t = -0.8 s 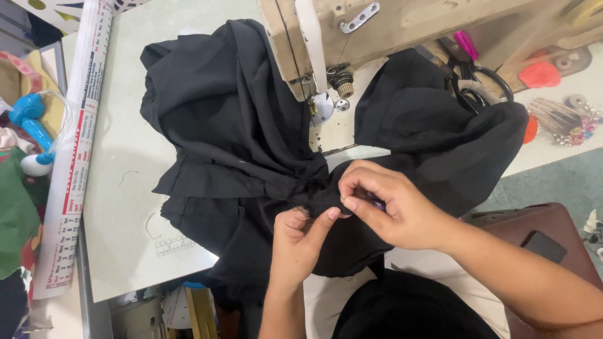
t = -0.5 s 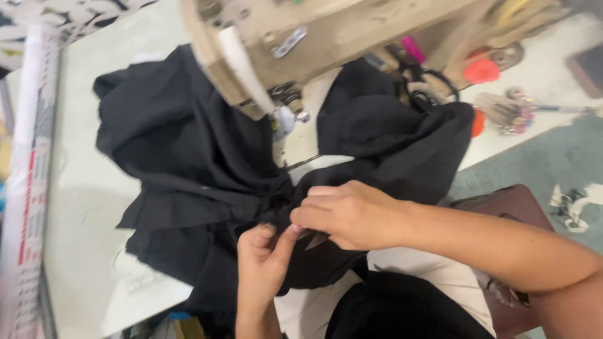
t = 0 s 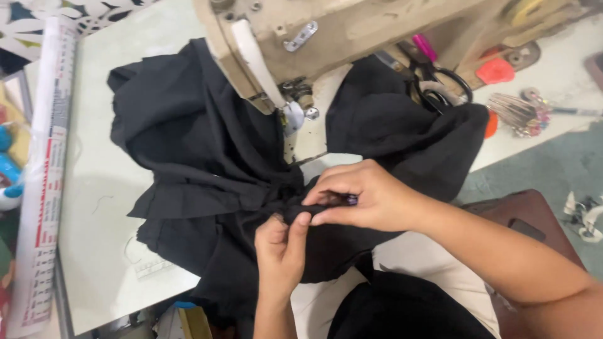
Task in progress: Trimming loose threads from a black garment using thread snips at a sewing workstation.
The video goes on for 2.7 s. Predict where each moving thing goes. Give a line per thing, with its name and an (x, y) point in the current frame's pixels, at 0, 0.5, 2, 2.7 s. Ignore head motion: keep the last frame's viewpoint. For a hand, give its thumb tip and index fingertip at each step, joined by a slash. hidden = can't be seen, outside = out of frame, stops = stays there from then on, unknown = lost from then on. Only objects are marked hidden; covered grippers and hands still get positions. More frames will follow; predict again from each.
purple thread snips: (343, 200) (327, 187) (333, 185) (415, 151)
left hand: (306, 214)/(311, 227) (302, 218)/(317, 235) (287, 167)/(304, 193) (258, 166)/(255, 193)
right hand: (314, 219)/(310, 205) (297, 203)/(308, 196) (313, 174)/(314, 173) (420, 168)/(401, 150)

